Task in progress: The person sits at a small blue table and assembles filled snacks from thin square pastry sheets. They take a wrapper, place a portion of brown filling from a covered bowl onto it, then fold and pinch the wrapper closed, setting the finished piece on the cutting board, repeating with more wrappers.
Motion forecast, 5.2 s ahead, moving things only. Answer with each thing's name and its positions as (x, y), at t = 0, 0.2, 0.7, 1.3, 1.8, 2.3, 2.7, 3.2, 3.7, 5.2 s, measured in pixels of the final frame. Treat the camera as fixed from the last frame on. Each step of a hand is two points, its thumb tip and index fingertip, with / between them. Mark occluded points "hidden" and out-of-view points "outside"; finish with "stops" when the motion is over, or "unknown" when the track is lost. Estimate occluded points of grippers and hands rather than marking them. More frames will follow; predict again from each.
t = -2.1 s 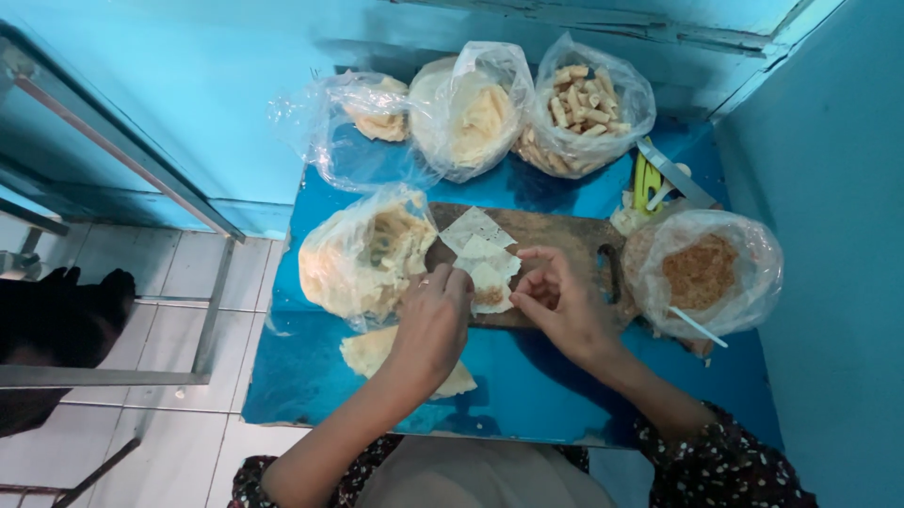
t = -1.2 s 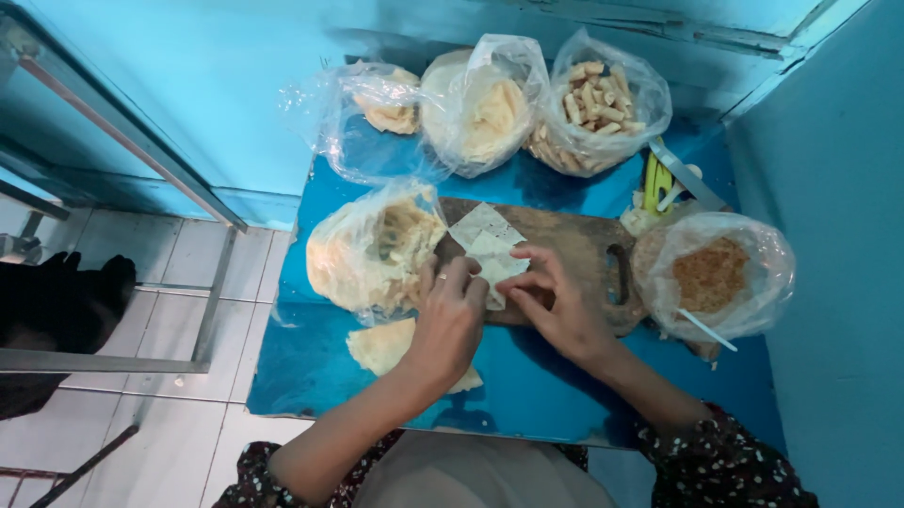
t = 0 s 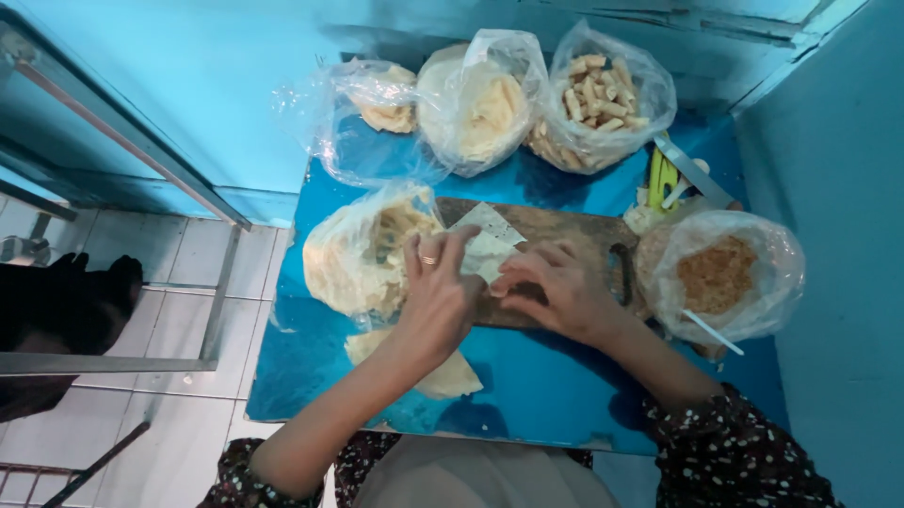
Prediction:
thin pastry wrapper with filling: (490, 282) (492, 281) (495, 270) (494, 267) (494, 263) (500, 268) (505, 273) (645, 75) (629, 84) (629, 84)
thin square pastry wrapper: (490, 251) (490, 251) (490, 251) (490, 251) (490, 251) (500, 253) (508, 255) (517, 256) (510, 279) (502, 278)
left hand: (475, 296)/(469, 296) (471, 296)/(470, 294) (486, 273)/(475, 270) (483, 272)/(478, 269) (484, 284)/(482, 272) (483, 268)/(491, 241) (479, 266)/(489, 236) (496, 295)/(493, 283) (502, 316)/(527, 288) (464, 295)/(461, 274)
right hand: (508, 301)/(509, 268) (507, 288)/(515, 261) (509, 285)/(513, 261) (507, 277)/(510, 260) (506, 273)/(507, 252) (502, 240)/(507, 217) (510, 265)/(501, 238) (653, 54)/(690, 14) (693, 277)/(699, 256) (526, 302)/(511, 285)

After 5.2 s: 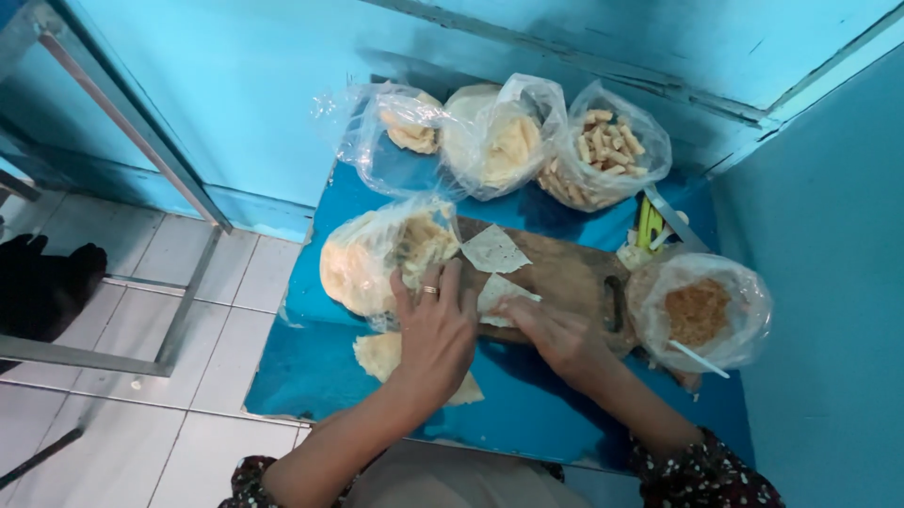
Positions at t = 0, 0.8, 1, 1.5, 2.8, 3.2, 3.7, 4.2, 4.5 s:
left hand: (464, 313)/(463, 293) (497, 306)/(493, 297) (482, 311)/(494, 290) (481, 322)/(487, 311) (486, 307)/(485, 301) (492, 327)/(488, 316) (493, 312)/(493, 301) (491, 319)/(487, 310) (491, 319)/(490, 308)
right hand: (523, 325)/(511, 306) (532, 296)/(537, 257) (535, 296)/(543, 260) (513, 313)/(520, 281) (515, 311)/(517, 296) (516, 317)/(520, 302) (511, 330)/(513, 313) (510, 324)/(509, 297) (511, 311)/(511, 296)

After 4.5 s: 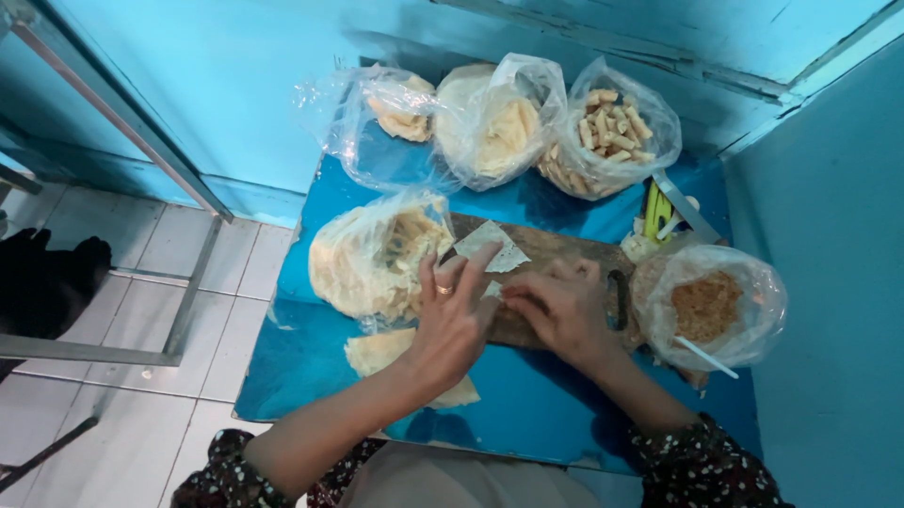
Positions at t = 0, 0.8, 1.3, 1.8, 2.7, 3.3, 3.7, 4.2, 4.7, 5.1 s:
thin square pastry wrapper: (494, 294) (492, 284) (490, 281) (537, 259) (641, 120) stops
thin speckled pastry wrapper: (492, 246) (492, 246) (492, 246) (492, 246) (495, 249) (496, 259) (522, 305) (508, 309) stops
left hand: (489, 311)/(489, 300) (473, 277)/(479, 255) (472, 273)/(478, 252) (475, 271)/(491, 249) (476, 290)/(481, 276) (483, 286)/(482, 279) (498, 328)/(501, 317) (489, 316)/(479, 294) (466, 318)/(468, 301) (457, 334)/(464, 308)
right hand: (510, 303)/(510, 287) (498, 274)/(493, 257) (498, 289)/(495, 267) (553, 256)/(542, 220) (719, 308)/(714, 278) (657, 311)/(656, 279) (679, 291)/(699, 260) (511, 323)/(509, 307) (563, 302)/(562, 270) (538, 314)/(538, 285)

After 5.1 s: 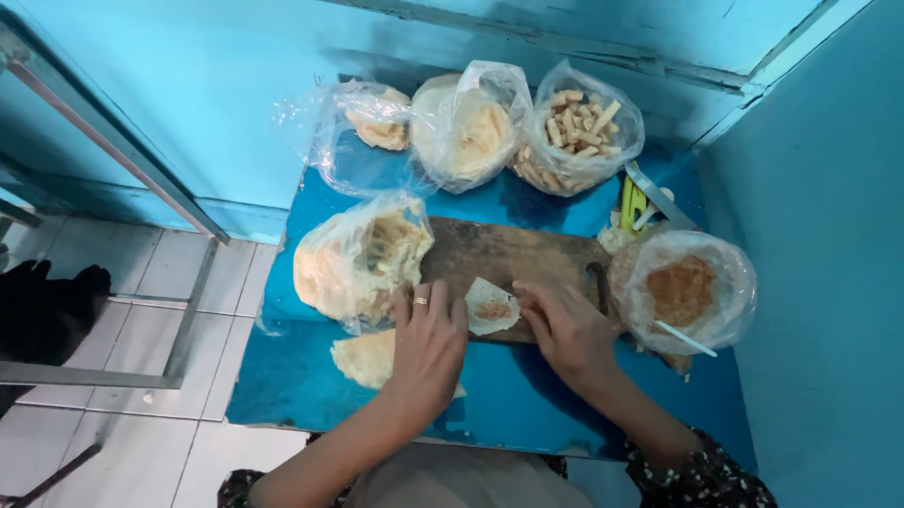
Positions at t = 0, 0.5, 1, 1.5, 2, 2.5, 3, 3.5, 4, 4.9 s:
thin speckled pastry wrapper: (492, 308) (494, 307) (491, 308) (497, 308) (491, 308) (486, 301) (481, 298) (482, 296) (479, 288) (479, 282)
left hand: (446, 335)/(451, 310) (470, 324)/(485, 297) (448, 335)/(458, 306) (467, 318)/(485, 296) (479, 316)/(481, 300) (472, 329)/(473, 318) (472, 313)/(466, 300) (476, 308)/(469, 295) (468, 308)/(469, 297) (469, 288)/(477, 258)
right hand: (524, 311)/(521, 282) (526, 307)/(533, 274) (517, 309)/(530, 269) (518, 311)/(532, 270) (510, 310)/(521, 274) (507, 352)/(505, 294) (493, 313)/(495, 290) (491, 311)/(492, 297) (491, 301)/(494, 281) (489, 290)/(489, 271)

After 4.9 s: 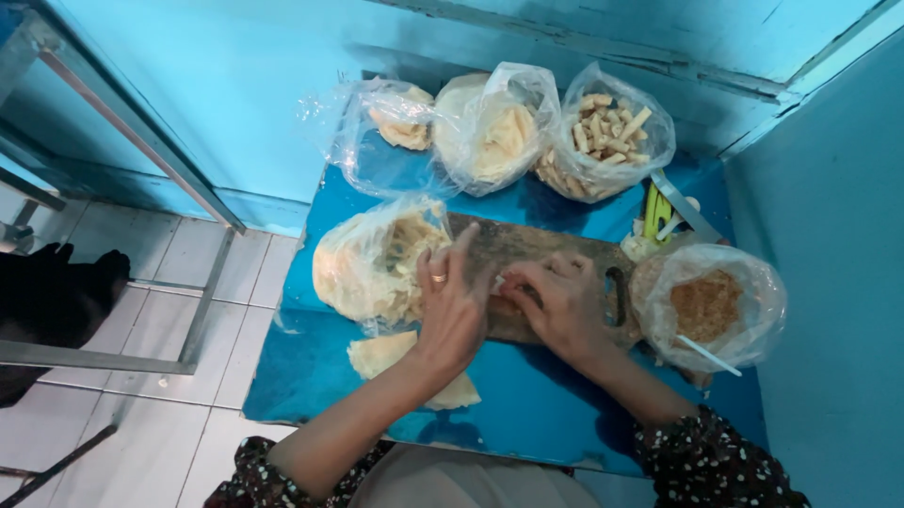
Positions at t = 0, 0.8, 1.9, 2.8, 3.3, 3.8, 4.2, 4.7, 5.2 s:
thin speckled pastry wrapper: (497, 285) (490, 264) (492, 314) (498, 301) (490, 301) (459, 295) (488, 312) (498, 329) (505, 344)
left hand: (486, 290)/(496, 260) (455, 261)/(479, 223) (492, 328)/(491, 296) (494, 321)/(498, 301) (477, 322)/(478, 291) (454, 303)/(449, 258) (479, 324)/(484, 306) (486, 338)/(482, 325) (493, 351)/(490, 340)
right hand: (506, 293)/(507, 274) (496, 265)/(491, 237) (527, 304)/(518, 268) (517, 311)/(524, 249) (527, 287)/(520, 247) (529, 281)/(530, 227) (528, 295)/(519, 261) (520, 320)/(507, 290) (523, 328)/(511, 304)

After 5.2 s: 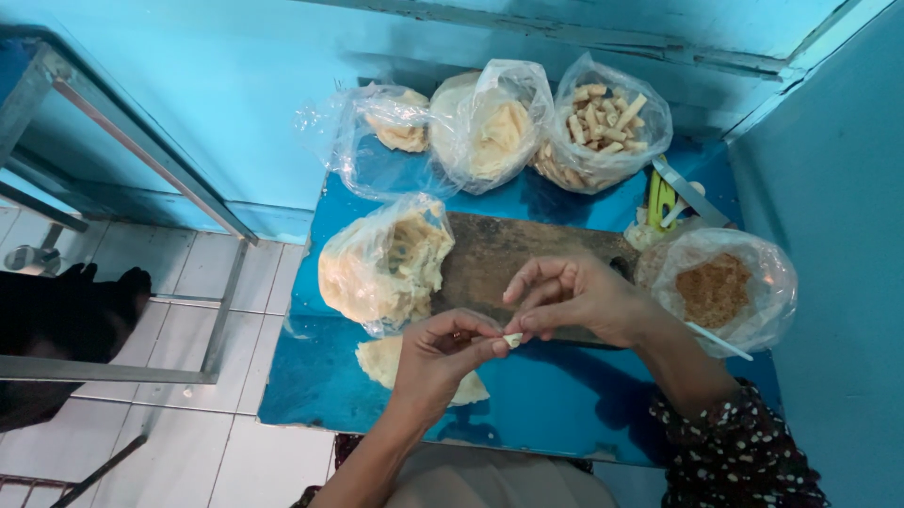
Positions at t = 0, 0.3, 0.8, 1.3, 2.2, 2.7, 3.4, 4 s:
thin speckled pastry wrapper: (511, 340) (507, 339) (497, 321) (491, 300) hidden hidden hidden hidden
pale yellow pastry sheet piece: (470, 388) (470, 388) (470, 388) (470, 388) (442, 369) (455, 290) (571, 277) (524, 286)
left hand: (499, 347)/(496, 337) (497, 346)/(494, 334) (487, 330)/(486, 320) (475, 321)/(474, 298) (395, 332)/(397, 315) (414, 328)/(418, 309) (416, 344)/(423, 323) (479, 316)/(500, 300)
right hand: (529, 323)/(516, 300) (525, 333)/(514, 299) (512, 306)/(506, 282) (517, 284)/(511, 254) (463, 418)/(443, 384) (467, 289)/(462, 284) (569, 301)/(560, 264) (534, 322)/(540, 277)

